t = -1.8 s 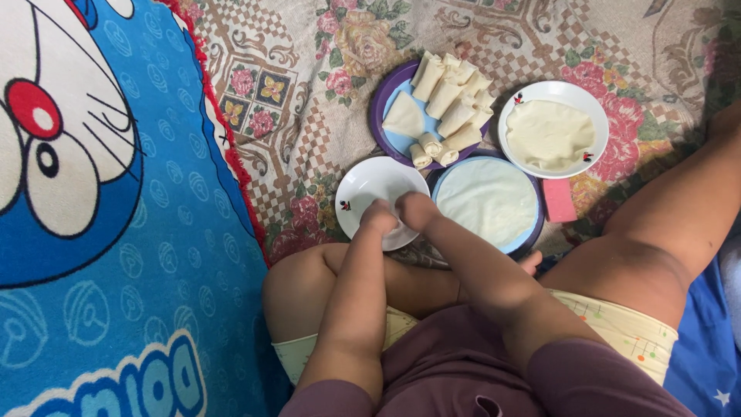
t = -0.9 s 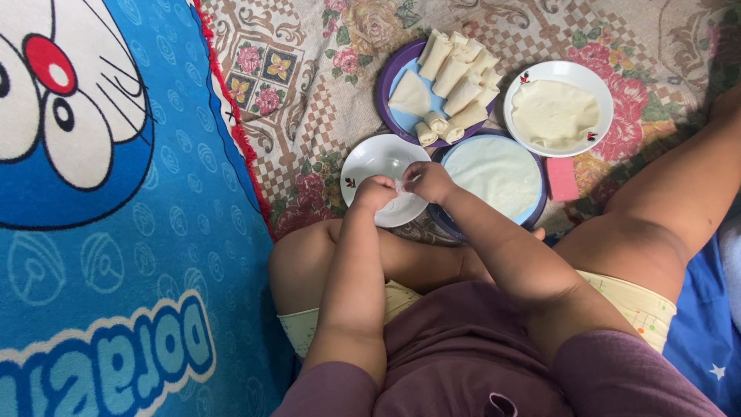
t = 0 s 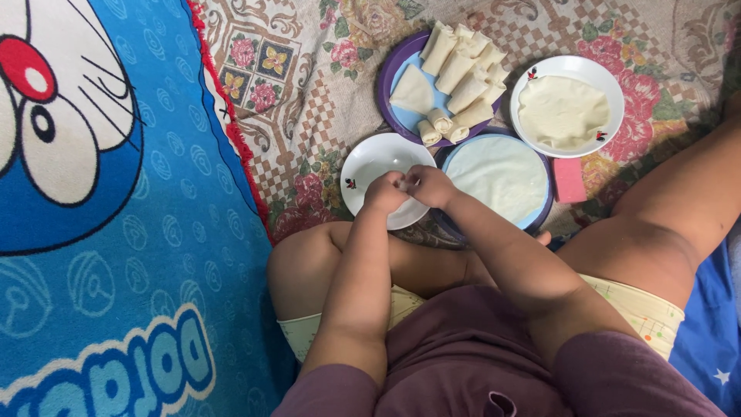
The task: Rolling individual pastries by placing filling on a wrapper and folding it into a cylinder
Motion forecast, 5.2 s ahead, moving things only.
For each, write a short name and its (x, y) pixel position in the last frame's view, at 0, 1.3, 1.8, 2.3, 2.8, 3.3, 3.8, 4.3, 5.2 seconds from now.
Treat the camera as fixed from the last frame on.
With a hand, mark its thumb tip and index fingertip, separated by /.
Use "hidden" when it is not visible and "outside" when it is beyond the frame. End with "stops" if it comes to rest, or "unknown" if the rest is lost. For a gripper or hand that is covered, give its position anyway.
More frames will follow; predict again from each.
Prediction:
clump of translucent noodle filling: (404, 184) (403, 208) (406, 191) (401, 190) (405, 184) (481, 186) (488, 213) (497, 210) (498, 207)
left hand: (409, 194)/(405, 179) (398, 198)/(403, 196) (401, 201)/(402, 191) (399, 201)/(400, 191) (412, 196)/(405, 178) (468, 186)/(472, 174) (467, 202)/(472, 191) (483, 212)/(482, 196) (487, 214)/(483, 194)
right hand: (406, 186)/(406, 182) (412, 195)/(412, 198) (408, 183)/(405, 179) (402, 183)/(398, 178) (407, 179)/(402, 175) (485, 187)/(483, 178) (488, 210)/(485, 201) (494, 207)/(493, 204) (494, 212)/(493, 203)

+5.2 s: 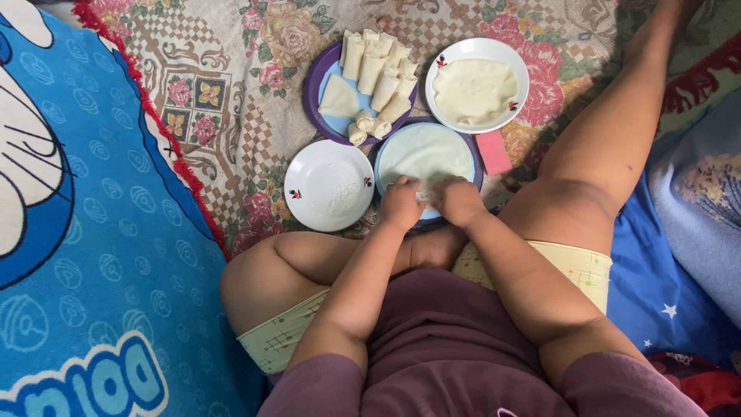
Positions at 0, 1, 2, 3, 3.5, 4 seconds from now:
left hand: (424, 201)/(418, 182) (419, 190)/(426, 174) (417, 215)/(415, 207) (350, 191)/(353, 193) (335, 207)/(330, 203) (330, 201)/(327, 190)
right hand: (434, 198)/(433, 190) (436, 200)/(433, 191) (440, 200)/(438, 197) (425, 197)/(425, 193) (372, 198)/(372, 198) (350, 177)/(344, 169)

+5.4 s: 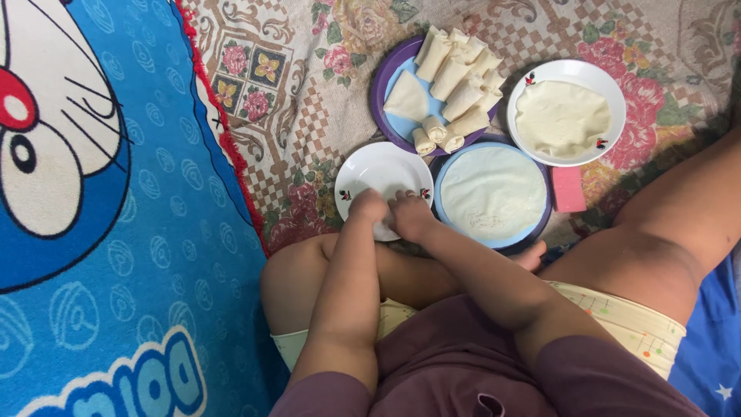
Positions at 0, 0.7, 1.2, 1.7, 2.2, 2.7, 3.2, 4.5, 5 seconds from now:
clump of translucent noodle filling: (390, 217) (396, 214) (400, 201) (397, 197) (427, 197) (486, 219) (483, 218) (485, 222) (489, 218)
left hand: (381, 207)/(380, 205) (386, 213)/(390, 210) (399, 210)/(398, 201) (398, 217)/(395, 204) (426, 202)/(424, 189) (470, 211)/(475, 196) (472, 205)/(475, 197) (472, 220)/(475, 213) (480, 224)/(482, 209)
right hand: (390, 223)/(394, 207) (409, 208)/(405, 200) (403, 194)/(400, 189) (398, 196)/(394, 190) (432, 204)/(430, 192) (504, 221)/(504, 211) (498, 216)/(492, 207) (500, 218)/(492, 213) (494, 220)/(495, 215)

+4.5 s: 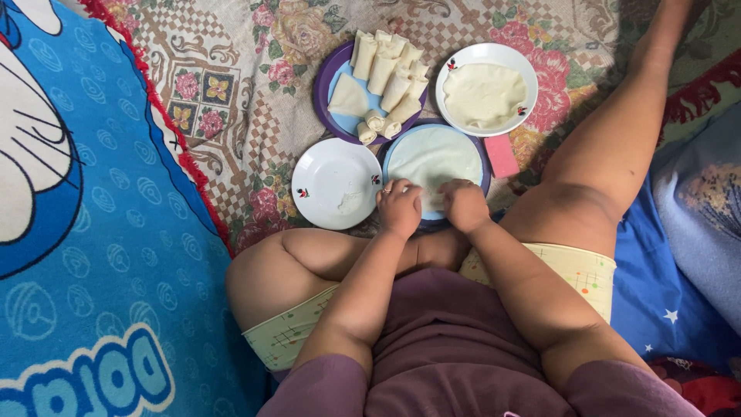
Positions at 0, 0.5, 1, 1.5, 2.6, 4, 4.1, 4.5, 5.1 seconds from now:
clump of translucent noodle filling: (348, 204) (348, 204) (348, 204) (348, 204) (353, 205) (410, 175) (431, 183) (435, 194) (432, 193)
left hand: (418, 198)/(420, 191) (426, 201)/(426, 187) (426, 193)/(425, 199) (395, 188)/(393, 185) (351, 206)/(345, 196) (412, 182)/(409, 170) (430, 184)/(428, 173) (426, 192)/(423, 177) (429, 194)/(430, 181)
right hand: (445, 193)/(439, 191) (440, 196)/(441, 192) (440, 194)/(439, 191) (409, 194)/(407, 187) (358, 199)/(360, 200) (414, 179)/(411, 173) (435, 183)/(433, 177) (447, 193)/(444, 184) (439, 195)/(434, 191)

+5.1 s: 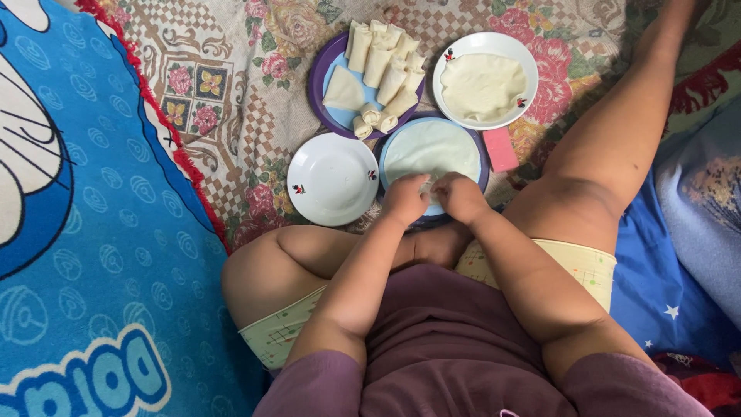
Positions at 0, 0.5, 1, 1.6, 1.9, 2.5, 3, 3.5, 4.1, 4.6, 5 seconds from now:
left hand: (427, 189)/(428, 176) (416, 190)/(421, 178) (423, 191)/(423, 186) (423, 186)/(421, 192) (424, 184)/(421, 182) (388, 193)/(391, 194) (413, 191)/(413, 189) (419, 187)/(416, 181) (425, 189)/(424, 192) (389, 174)/(394, 175) (341, 196)/(340, 193)
right hand: (437, 190)/(432, 186) (445, 183)/(440, 180) (432, 193)/(432, 193) (438, 188)/(436, 182) (434, 191)/(434, 187) (440, 193)/(435, 182) (450, 183)/(451, 180) (452, 185)/(448, 178) (441, 191)/(436, 181) (428, 181)/(424, 171) (369, 188)/(367, 184)

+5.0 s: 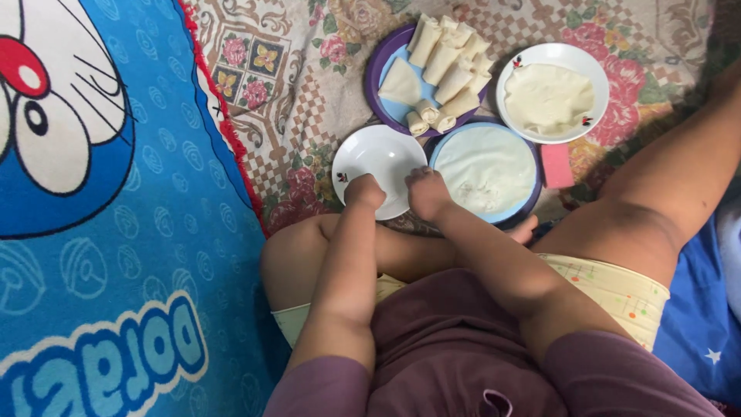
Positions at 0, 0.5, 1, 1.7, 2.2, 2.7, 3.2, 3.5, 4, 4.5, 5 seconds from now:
clump of translucent noodle filling: hidden hidden hidden (387, 205) (389, 198) (458, 184) (476, 201) (480, 204) (480, 205) (479, 205) (475, 208)
left hand: (380, 191)/(378, 189) (378, 187)/(378, 182) (378, 194)/(374, 190) (385, 191)/(382, 190) (389, 190)/(388, 191) (446, 194)/(455, 183) (469, 197)/(474, 184) (460, 199)/(463, 195) (472, 198)/(475, 196) stops
right hand: (412, 189)/(410, 184) (401, 181)/(395, 176) (394, 198)/(402, 183) (395, 200)/(396, 198) (392, 190)/(391, 189) (461, 184)/(460, 175) (486, 198)/(482, 191) (499, 197)/(490, 189) (492, 205)/(483, 194) (490, 201)/(481, 190) (482, 207)/(477, 202)

